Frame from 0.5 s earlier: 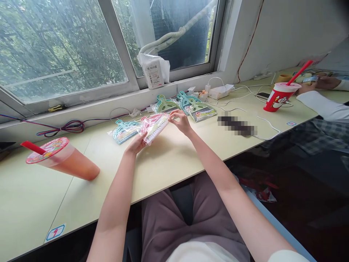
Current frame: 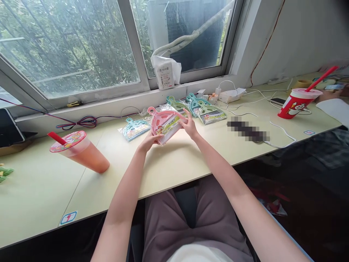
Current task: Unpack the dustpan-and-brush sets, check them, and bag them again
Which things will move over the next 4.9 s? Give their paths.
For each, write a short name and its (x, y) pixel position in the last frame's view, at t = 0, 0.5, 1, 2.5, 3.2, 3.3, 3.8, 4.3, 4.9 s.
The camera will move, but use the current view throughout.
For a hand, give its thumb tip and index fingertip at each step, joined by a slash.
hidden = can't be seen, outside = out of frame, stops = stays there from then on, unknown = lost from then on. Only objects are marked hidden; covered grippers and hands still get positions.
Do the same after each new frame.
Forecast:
pink dustpan-and-brush set in clear bag: (165, 124) (167, 126) (168, 128) (168, 121) (173, 118) (173, 119) (169, 120) (167, 118) (165, 122)
left hand: (165, 136)/(163, 128) (163, 132)/(163, 127) (169, 138)/(165, 127) (160, 126)/(160, 128) (168, 135)/(166, 132) (166, 133)/(166, 133) (156, 128)/(159, 130) (156, 127)/(152, 126) (156, 131)/(153, 129)
right hand: (177, 122)/(179, 113) (178, 121)/(180, 122) (178, 120)/(179, 122) (178, 121)/(182, 119) (185, 117)/(185, 116) (184, 117)/(185, 116) (178, 119)/(182, 118) (175, 122)/(182, 119) (175, 125)/(179, 123)

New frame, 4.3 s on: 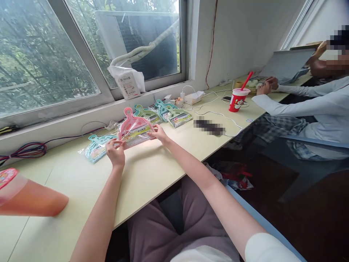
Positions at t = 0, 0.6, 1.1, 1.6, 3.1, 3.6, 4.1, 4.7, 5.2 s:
pink dustpan-and-brush set in clear bag: (135, 130) (135, 134) (136, 135) (103, 144) (97, 149) stops
green dustpan: (146, 114) (146, 114) (146, 114) (146, 114) (148, 140) (134, 133) (134, 130) (138, 140) (146, 132)
green hand brush with grey bristles: hidden hidden hidden (148, 120) (148, 140) (135, 133) (135, 132) (140, 141) (148, 133)
yellow-green printed label card: hidden hidden hidden (149, 123) (149, 144) (138, 138) (138, 138) (140, 142) (147, 134)
clear plastic bag: hidden hidden hidden (147, 119) (147, 141) (133, 133) (133, 129) (115, 128) (90, 153)
left hand: (125, 141)/(121, 141) (127, 144)/(124, 143) (129, 146)/(128, 143) (96, 156)/(96, 155) (136, 143)/(133, 143) (128, 142)/(124, 140) (130, 139)/(126, 134) (105, 144)/(110, 142) (90, 148)/(80, 145)
right hand: (144, 133)/(152, 128) (147, 135)/(150, 132) (149, 135)/(150, 132) (150, 132)/(150, 134) (145, 148)/(144, 150) (143, 148)/(141, 145) (145, 134)/(149, 136) (148, 138)/(151, 136) (155, 132)/(157, 131)

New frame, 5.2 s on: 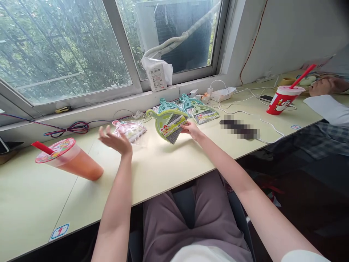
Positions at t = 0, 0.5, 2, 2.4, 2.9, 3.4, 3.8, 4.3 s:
green dustpan: (170, 124) (166, 134) (177, 143) (170, 143) (172, 144) (176, 147) (180, 147) (181, 145)
green hand brush with grey bristles: (171, 125) (166, 134) (176, 143) (197, 132) (205, 142) (194, 140) (180, 147) (181, 146)
yellow-green printed label card: (174, 125) (186, 137) (209, 138) stops
left hand: (121, 131)/(114, 127) (155, 130)/(155, 137) (163, 138)/(166, 142) (157, 137)/(158, 139) (157, 136)/(157, 139) (165, 138)/(164, 145) (169, 139)/(167, 147) (169, 140)/(164, 146)
right hand: (178, 125)/(180, 124) (186, 130)/(187, 129) (168, 136)/(173, 136) (185, 127)/(189, 126) (198, 136)/(201, 130) (185, 132)/(190, 128) (173, 140)/(176, 137) (165, 139)/(170, 137)

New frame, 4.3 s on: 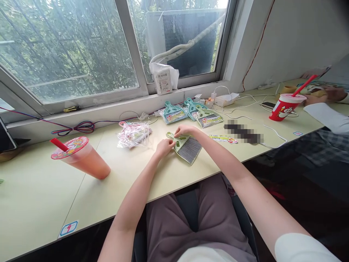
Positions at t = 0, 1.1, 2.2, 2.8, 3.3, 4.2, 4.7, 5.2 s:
green dustpan: (187, 147) (176, 138) (165, 128) (169, 125) (168, 130) (170, 125) (165, 128) (168, 123)
green hand brush with grey bristles: (187, 148) (176, 139) (166, 128) (170, 125) (169, 130) (171, 125) (167, 128) (169, 124)
yellow-green printed label card: (223, 139) (220, 138) (179, 127) (181, 126) (181, 130) (186, 125) (181, 127) (180, 126)
clear plastic bag: (135, 136) (135, 136) (135, 136) (135, 136) (135, 134) (146, 113) (144, 117) (150, 109)
left hand: (175, 141)/(170, 147) (172, 135)/(168, 135) (168, 135)/(158, 130) (149, 130)/(147, 131) (148, 138)/(145, 139) (147, 132)/(149, 131) (141, 133)/(143, 132) (143, 126)/(128, 123)
right hand: (171, 140)/(176, 138) (222, 142)/(220, 136) (173, 130)/(176, 130) (176, 130)/(176, 129) (175, 133)/(176, 131) (176, 129)/(178, 128) (172, 132)/(174, 130) (173, 131)/(175, 129)

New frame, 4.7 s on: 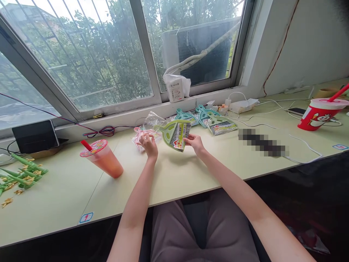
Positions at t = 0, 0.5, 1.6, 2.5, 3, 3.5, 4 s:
green dustpan: (175, 135) (177, 130) (181, 125) (183, 129) (186, 129) (184, 130) (178, 126)
green hand brush with grey bristles: (176, 135) (179, 131) (182, 127) (184, 132) (186, 132) (184, 132) (180, 128)
yellow-green printed label card: (181, 136) (183, 134) (186, 130) (186, 138) (189, 138) (187, 138) (183, 134)
clear plastic bag: (155, 124) (160, 117) (179, 122) (183, 126) (186, 126) (185, 126) (179, 123)
left hand: (152, 138)/(154, 137) (154, 132)/(141, 129) (185, 142)/(186, 138) (180, 138)/(173, 131) (183, 140)/(175, 130) (179, 139)/(174, 131) (174, 136)/(169, 131)
right hand: (181, 138)/(183, 137) (182, 137)/(184, 136) (185, 134)/(188, 134) (191, 135)/(195, 132) (195, 133)/(196, 133) (195, 131)/(195, 132) (187, 130)/(189, 130)

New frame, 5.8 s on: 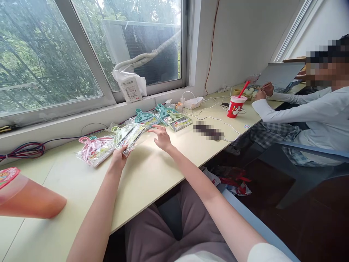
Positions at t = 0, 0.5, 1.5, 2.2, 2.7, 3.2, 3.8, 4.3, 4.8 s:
green dustpan: (129, 136) (138, 138) (141, 135) (140, 136) (136, 137) (115, 149) (99, 151) (98, 149) (97, 147)
green hand brush with grey bristles: (130, 136) (139, 138) (142, 135) (141, 138) (136, 139) (117, 150) (100, 152) (98, 150) (97, 148)
yellow-green printed label card: (135, 139) (142, 142) (145, 141) (143, 143) (138, 145) (121, 155) (105, 157) (103, 154) (109, 150)
clear plastic bag: (129, 136) (138, 138) (141, 135) (140, 136) (135, 137) (115, 149) (99, 151) (96, 149) (94, 147)
left hand: (128, 146)/(127, 142) (138, 149)/(138, 146) (138, 144)/(136, 142) unknown
right hand: (152, 139)/(148, 136) (151, 134)/(150, 135) (153, 137)/(157, 132) (151, 139)/(155, 132) (147, 142)/(150, 135) (130, 148)/(131, 141) (115, 150)/(114, 143) (112, 147)/(113, 139) (140, 132)/(140, 127)

